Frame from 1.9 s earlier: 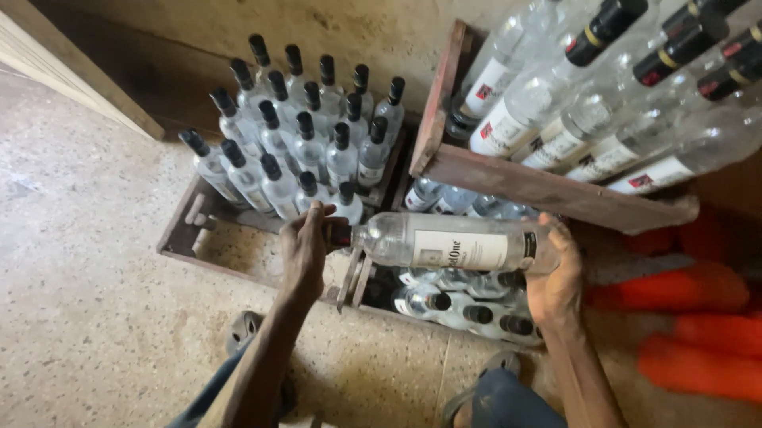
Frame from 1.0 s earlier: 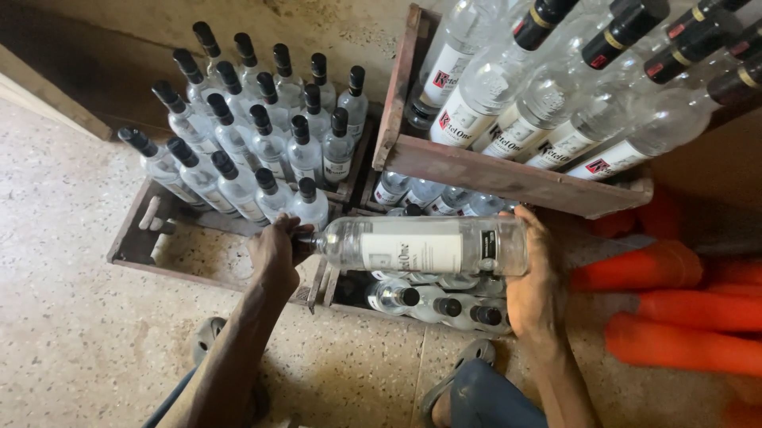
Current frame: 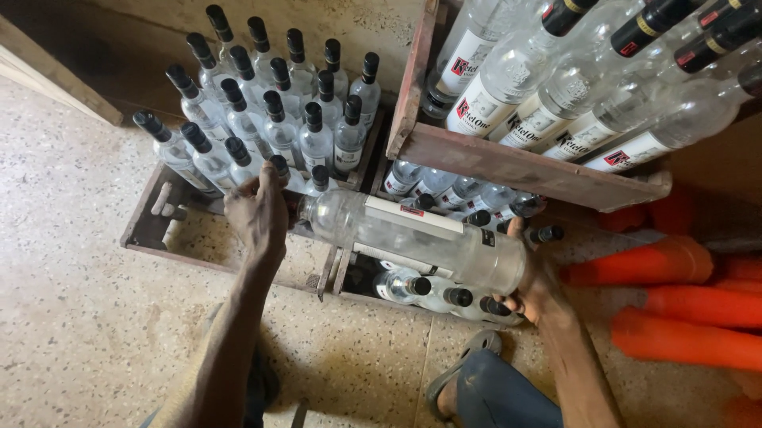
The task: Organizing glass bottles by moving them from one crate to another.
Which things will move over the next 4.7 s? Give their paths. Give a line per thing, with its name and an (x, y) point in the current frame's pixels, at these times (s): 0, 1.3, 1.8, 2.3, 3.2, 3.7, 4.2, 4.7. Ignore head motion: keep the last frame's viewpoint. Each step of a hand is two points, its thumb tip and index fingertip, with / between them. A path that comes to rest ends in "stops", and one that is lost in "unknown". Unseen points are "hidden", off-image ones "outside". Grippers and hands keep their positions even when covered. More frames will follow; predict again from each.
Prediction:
clear Ketel One glass bottle with black cap: (407, 238) (380, 232) (383, 227) (338, 216) (324, 234) (372, 254) (375, 266) (356, 270)
left hand: (270, 168)/(284, 181) (237, 140)/(264, 157) (245, 151)/(262, 159) (177, 127)/(196, 151) (299, 157)/(296, 152) (388, 219)/(384, 197) (406, 257)/(417, 218) (393, 254)/(371, 253)
right hand: (518, 211)/(487, 262) (493, 212)/(456, 272) (480, 234)/(470, 226) (463, 229)/(445, 207) (423, 244)/(430, 225) (430, 246)/(436, 225) (426, 248)/(432, 229) (425, 251)/(429, 232)

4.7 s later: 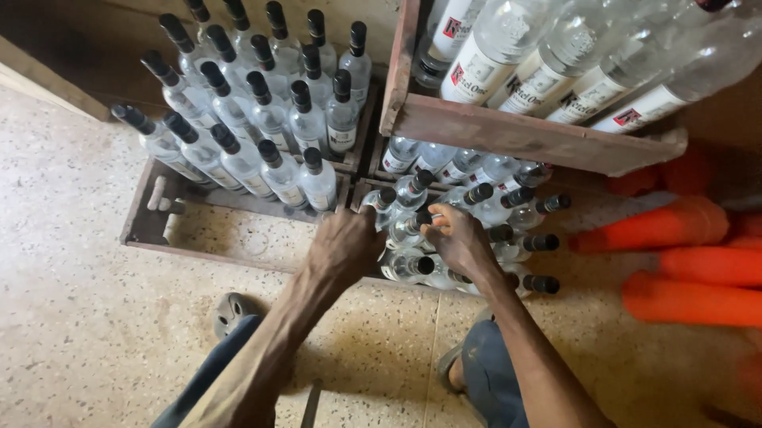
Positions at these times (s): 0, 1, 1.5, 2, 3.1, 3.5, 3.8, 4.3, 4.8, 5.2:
clear Ketel One glass bottle with black cap: (355, 254) (375, 258) (370, 263) hidden hidden hidden (411, 252) stops
left hand: (391, 236)/(369, 236) (386, 253)/(389, 249) (385, 276)/(385, 271) (404, 249)/(401, 219) (419, 236)/(423, 220) (429, 236)/(422, 221) (424, 219)/(424, 215) (418, 220)/(426, 215) (435, 200)/(434, 200) (409, 185)/(412, 175)
right hand: (424, 230)/(428, 210) (440, 231)/(441, 208) (441, 232)/(441, 210) (436, 227)/(436, 204) (494, 243)/(501, 233) (492, 235)/(505, 233) (505, 218)/(505, 227) (521, 221)/(513, 227) (525, 212)/(515, 217) (507, 202)/(500, 211)

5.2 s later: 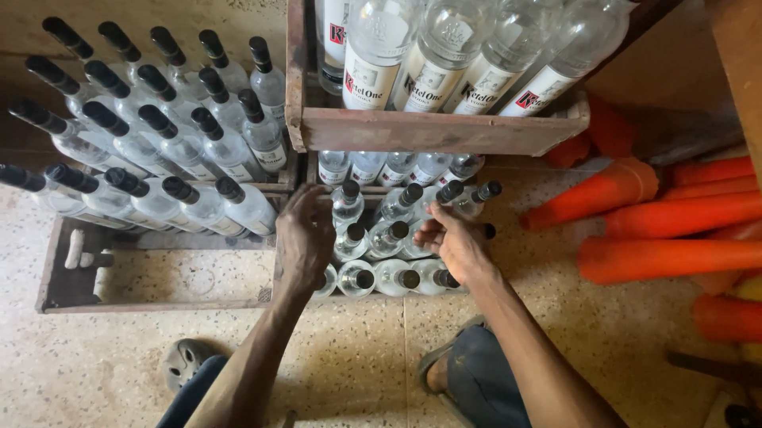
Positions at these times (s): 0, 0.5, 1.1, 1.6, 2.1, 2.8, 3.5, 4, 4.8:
left hand: (328, 201)/(330, 190) (335, 230)/(331, 210) (348, 244)/(329, 217) (355, 241)/(335, 218) (354, 243)/(335, 221) (349, 244)/(334, 220) (347, 243)/(334, 223) stops
right hand: (435, 201)/(430, 210) (478, 199)/(479, 191) (448, 200)/(449, 185) (451, 206)/(454, 196) (481, 193)/(488, 173) (486, 205)/(490, 186) (491, 200)/(506, 183) (481, 199)/(495, 192) (467, 193)/(468, 176)

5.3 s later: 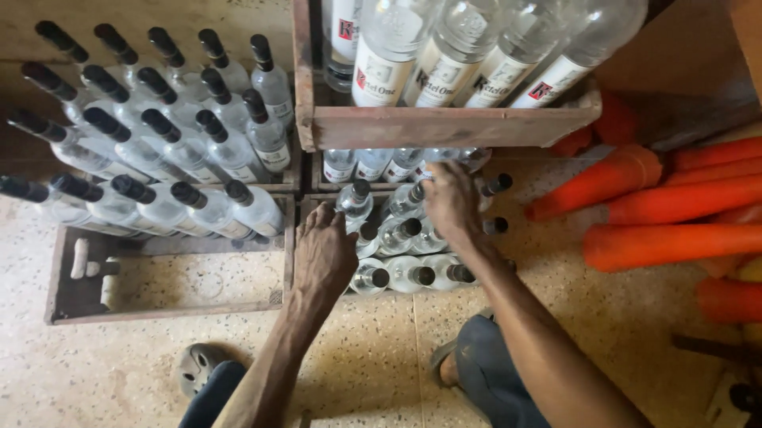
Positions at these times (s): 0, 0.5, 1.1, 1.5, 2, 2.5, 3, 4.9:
clear Ketel One glass bottle with black cap: hidden (316, 279) (314, 279) (314, 280) (321, 279) (333, 281) stops
clear Ketel One glass bottle with black cap: (482, 229) (482, 229) (482, 229) (482, 229) (482, 229) (482, 229) (482, 229) (456, 211)
left hand: (359, 240)/(346, 224) (367, 264)/(359, 251) (356, 287)/(361, 288) (360, 287)/(362, 287) (348, 277)/(352, 275) (319, 217)/(325, 221) (332, 222)/(330, 225) (342, 145)/(351, 152)
right hand: (425, 184)/(423, 172) (358, 199)/(355, 181) (355, 191)/(368, 178) (364, 191)/(367, 174) (399, 214)/(400, 193) (345, 319)/(339, 307) (359, 315)/(352, 312) unknown

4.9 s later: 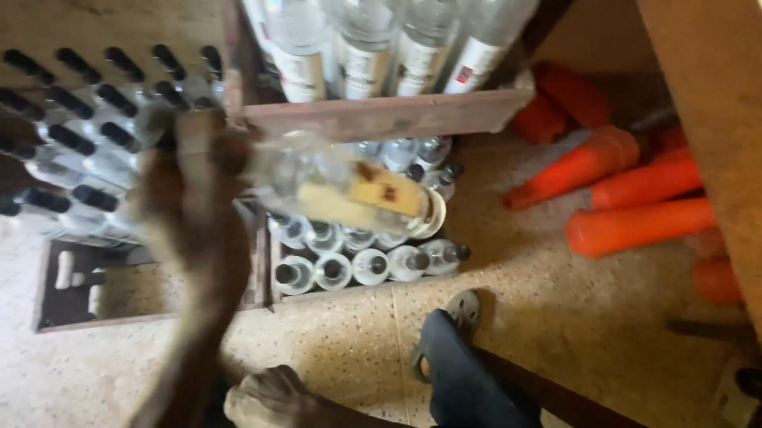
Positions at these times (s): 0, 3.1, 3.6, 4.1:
clear Ketel One glass bottle with black cap: (333, 184) (433, 220) stops
left hand: (201, 126)/(222, 134) (474, 216)/(466, 213) (463, 220)/(451, 217) (415, 214)/(423, 215)

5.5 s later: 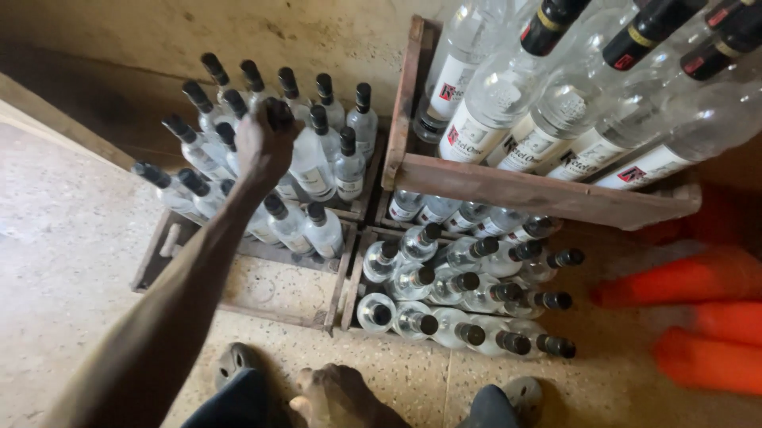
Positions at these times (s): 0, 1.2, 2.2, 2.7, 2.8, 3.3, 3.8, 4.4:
clear Ketel One glass bottle with black cap: (305, 157) (292, 250) (220, 118) (296, 140) (302, 151) (312, 175) (312, 182) (267, 174)
left hand: (300, 125)/(281, 118) (140, 183)/(167, 188) (46, 19)/(45, 15) (267, 64)/(251, 62) (289, 83)/(276, 79) (311, 150)/(296, 141) (315, 161)/(317, 165) (282, 219)/(292, 211)
right hand: (294, 406)/(307, 394) (392, 269)/(369, 281) (338, 295)/(333, 294) (322, 310)/(324, 309) (319, 313)/(321, 310) (312, 326)/(316, 319) (304, 333)/(310, 323) (330, 264)/(332, 268)

